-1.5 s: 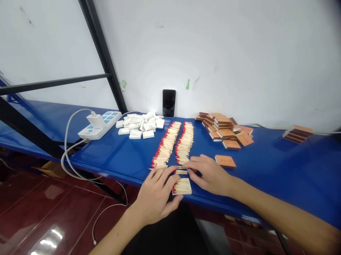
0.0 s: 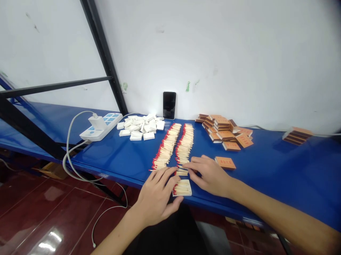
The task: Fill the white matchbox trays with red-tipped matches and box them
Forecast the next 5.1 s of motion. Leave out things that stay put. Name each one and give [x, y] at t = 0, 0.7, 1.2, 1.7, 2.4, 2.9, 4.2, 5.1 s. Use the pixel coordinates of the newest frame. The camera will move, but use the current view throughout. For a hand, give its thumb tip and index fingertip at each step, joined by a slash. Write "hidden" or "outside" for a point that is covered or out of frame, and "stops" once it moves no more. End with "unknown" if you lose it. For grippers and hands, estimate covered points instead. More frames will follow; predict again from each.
small bunch of red-tipped matches: [182, 171] [182, 171] [182, 171] [182, 171] [181, 173] [181, 173] [180, 186] [180, 188]
right hand: [190, 169]/[183, 170] [192, 167]/[184, 167] [192, 168]/[185, 169] [191, 168]/[184, 170] [184, 173]/[183, 174] [185, 172]/[185, 175] [182, 186]/[181, 189] [184, 174]/[184, 178]

